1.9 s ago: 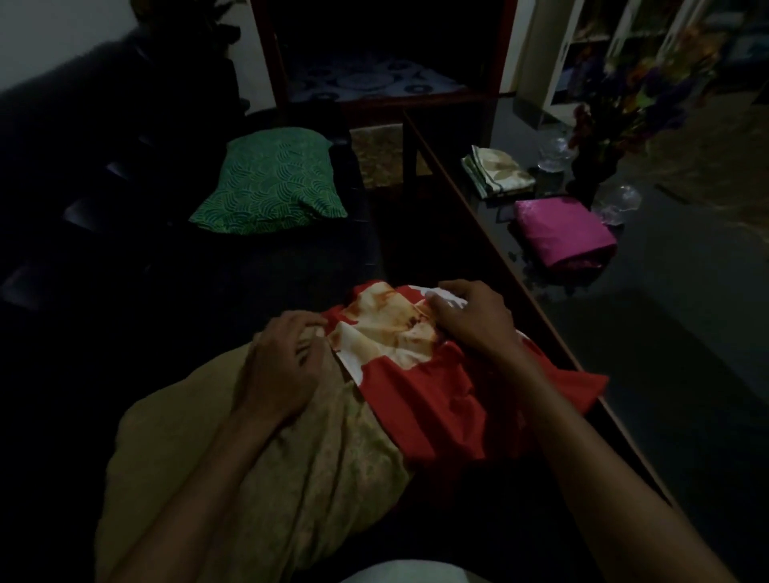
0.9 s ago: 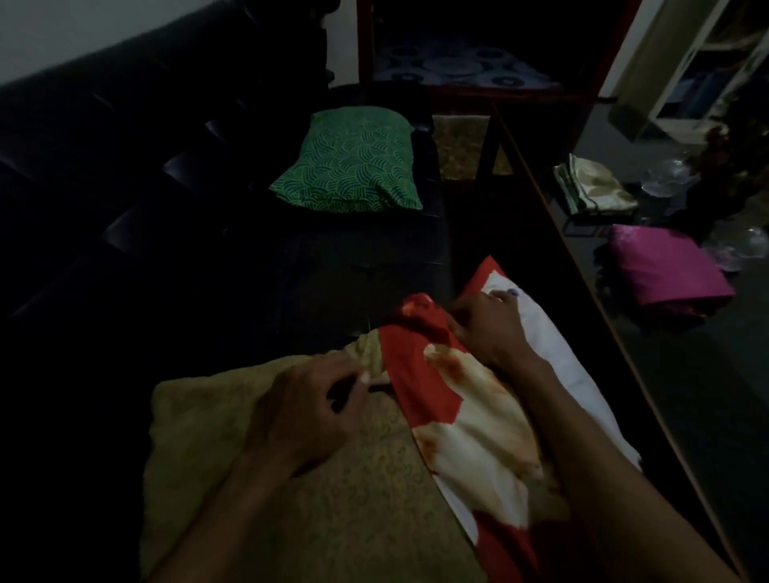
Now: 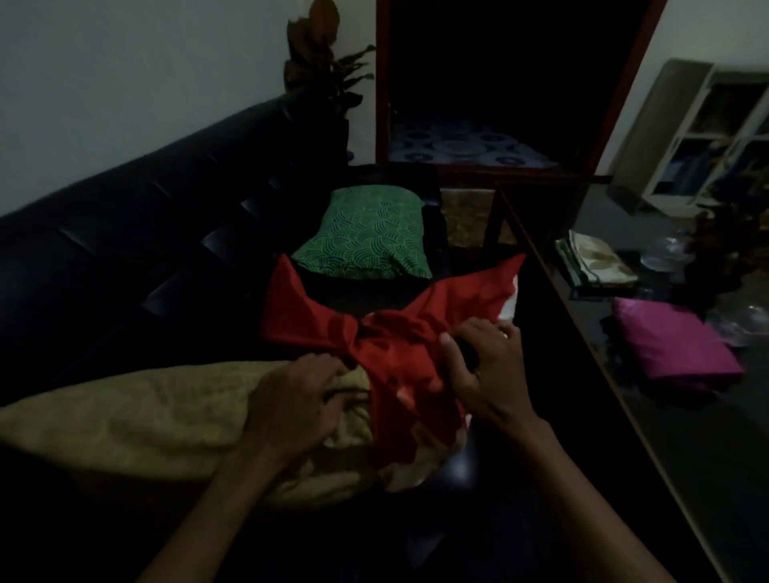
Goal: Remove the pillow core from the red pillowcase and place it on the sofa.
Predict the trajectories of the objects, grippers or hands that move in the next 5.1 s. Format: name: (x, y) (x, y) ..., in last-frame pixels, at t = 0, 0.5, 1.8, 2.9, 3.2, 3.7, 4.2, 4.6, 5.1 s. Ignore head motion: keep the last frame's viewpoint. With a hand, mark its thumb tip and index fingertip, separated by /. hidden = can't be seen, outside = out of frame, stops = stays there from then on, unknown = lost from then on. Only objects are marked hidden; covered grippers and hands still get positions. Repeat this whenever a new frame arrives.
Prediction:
tan pillow core: (198, 427) (202, 456) (241, 435) (246, 432) (296, 410) (311, 525) (263, 482) (273, 492) (276, 481)
red floral pillowcase: (402, 355) (417, 359) (448, 335) (478, 342) (494, 277) (463, 387) (439, 393) (441, 392) (459, 377)
left hand: (351, 393)/(344, 381) (332, 403)/(345, 379) (356, 364)/(361, 340) (382, 366)/(390, 339) (360, 213)/(355, 234) (356, 370)/(333, 366) (400, 428)/(375, 384) (410, 469)/(398, 428) (382, 454)/(391, 424)
right hand: (446, 331)/(450, 350) (485, 298)/(487, 307) (467, 294)/(470, 281) (505, 299)/(493, 319) (485, 136)/(477, 154) (405, 358)/(417, 331) (492, 434)/(496, 427) (468, 422)/(476, 424) (500, 376)/(515, 371)

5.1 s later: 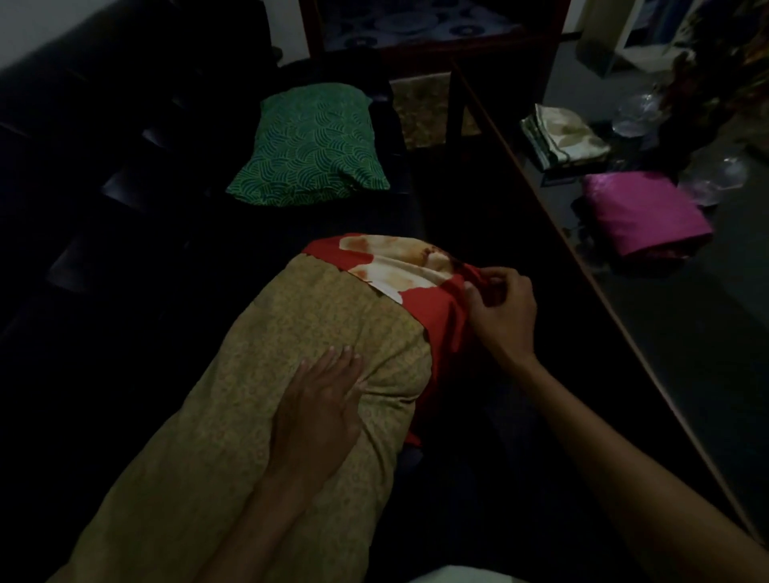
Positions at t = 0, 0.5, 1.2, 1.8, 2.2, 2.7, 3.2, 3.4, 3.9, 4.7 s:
tan pillow core: (246, 439) (255, 433) (273, 431) (295, 458) (294, 465) (312, 453) (315, 463) (309, 460) (312, 460) (260, 447)
red floral pillowcase: (427, 295) (422, 277) (417, 263) (359, 262) (310, 272) (351, 271) (320, 263) (364, 265) (397, 277) (422, 325)
left hand: (355, 388)/(360, 357) (385, 375)/(395, 350) (402, 370)/(395, 360) (292, 319)/(273, 319) (276, 335)/(262, 340) (284, 309)/(270, 316) (298, 324)/(276, 313) (293, 329)/(270, 315) (350, 319)/(312, 285) (211, 314)/(212, 301)
right hand: (469, 286)/(484, 277) (455, 311)/(454, 313) (482, 292)/(479, 299) (400, 296)/(399, 281) (330, 270)/(335, 271) (307, 296)/(302, 293) (308, 238)/(315, 255) (369, 227)/(367, 238) (358, 286)/(375, 295) (427, 257)/(433, 279)

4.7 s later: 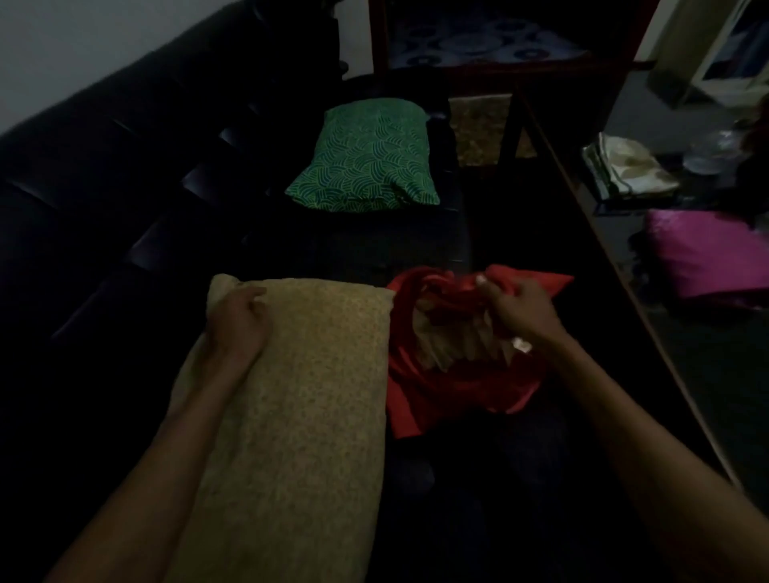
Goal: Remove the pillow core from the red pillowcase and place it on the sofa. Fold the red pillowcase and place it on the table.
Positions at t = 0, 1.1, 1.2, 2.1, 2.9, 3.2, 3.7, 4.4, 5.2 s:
tan pillow core: (288, 439) (279, 350) stops
red floral pillowcase: (463, 343) (496, 288) (504, 282) (507, 290) (603, 277) (686, 198) (723, 58) (593, 51) (601, 134)
left hand: (264, 305)/(266, 294) (473, 288)/(487, 244) (479, 291)/(500, 249) (534, 292)/(511, 232) (654, 277)/(643, 189) outside/(667, 109) outside outside (557, 55)/(556, 41)
right hand: (476, 276)/(478, 298) (511, 284)/(549, 223) (519, 286)/(560, 220) (519, 304)/(552, 242) (669, 238)/(670, 219) outside outside outside/(618, 6) (589, 96)/(622, 96)

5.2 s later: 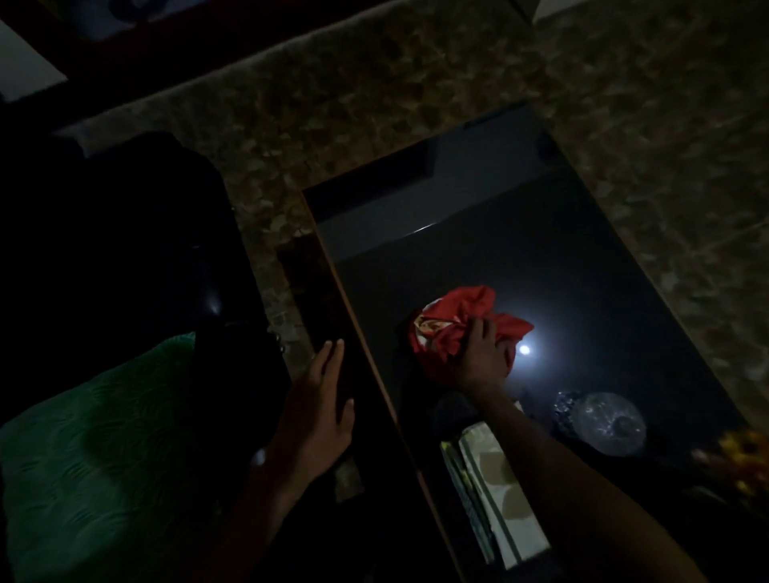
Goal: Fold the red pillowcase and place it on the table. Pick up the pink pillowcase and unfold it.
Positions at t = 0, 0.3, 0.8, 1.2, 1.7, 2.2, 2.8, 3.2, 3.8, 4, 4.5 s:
red floral pillowcase: (459, 328) (463, 326) (464, 335) (473, 341) stops
left hand: (351, 400)/(337, 339) (326, 419)/(310, 361) outside/(225, 536) outside outside outside outside outside outside outside outside
right hand: (428, 351)/(475, 315) (427, 343)/(477, 302) (433, 417)/(485, 367) outside outside outside outside outside outside outside outside

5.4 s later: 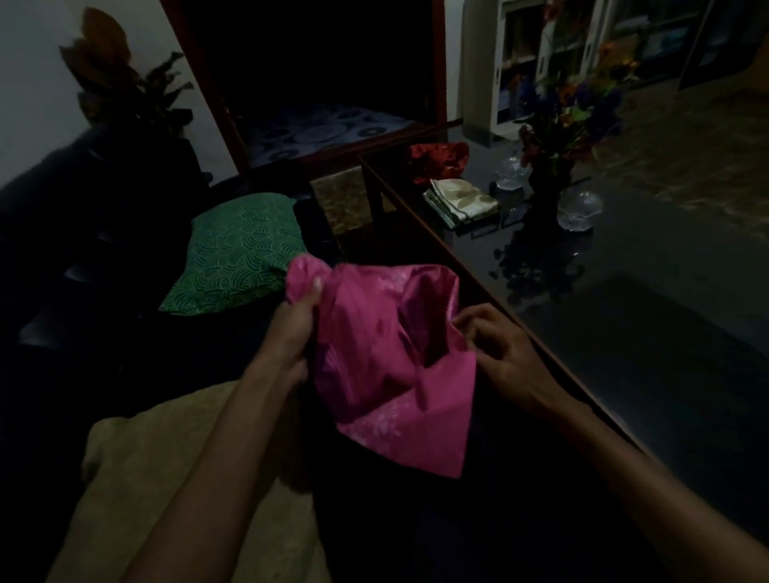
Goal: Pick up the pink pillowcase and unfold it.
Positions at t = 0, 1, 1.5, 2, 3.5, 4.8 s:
pink pillowcase: (390, 355) (354, 312) (387, 313) (404, 339) (382, 294) (376, 292)
left hand: (333, 280)/(345, 290) (343, 171)/(342, 174) (368, 222)/(380, 205) (372, 280)/(390, 261) (281, 17)/outside (305, 163)/(306, 147)
right hand: (458, 349)/(467, 356) (455, 350)/(440, 340) (452, 237)/(454, 219) (467, 247)/(462, 256) (429, 289)/(424, 300) (412, 224)/(414, 191)

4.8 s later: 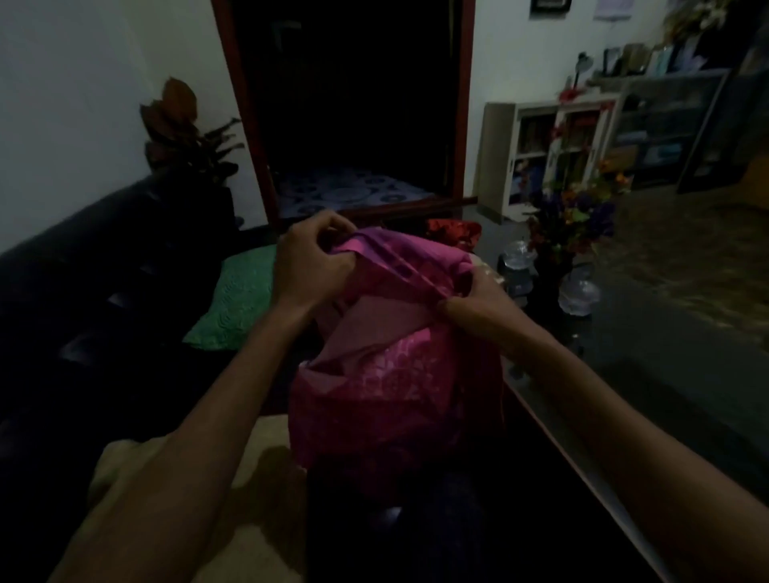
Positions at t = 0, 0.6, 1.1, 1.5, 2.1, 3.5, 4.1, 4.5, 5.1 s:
pink pillowcase: (396, 355) (373, 371) (334, 336) (313, 336) (301, 381) (280, 414) (266, 393) (262, 380) (261, 390)
left hand: (355, 248)/(358, 237) (309, 355)/(285, 298) (316, 211)/(309, 220) (247, 219)/(238, 222) (213, 354)/(212, 351) (161, 378)/(154, 362) (272, 350)/(274, 350) (251, 346)/(267, 355) (283, 324)/(261, 335)
right hand: (432, 301)/(436, 275) (373, 265)/(371, 245) (356, 300)/(402, 242) (410, 346)/(417, 357) (394, 320)/(393, 299) (385, 394)/(384, 347) (309, 303)/(289, 282) (294, 285)/(280, 265) (304, 315)/(297, 287)

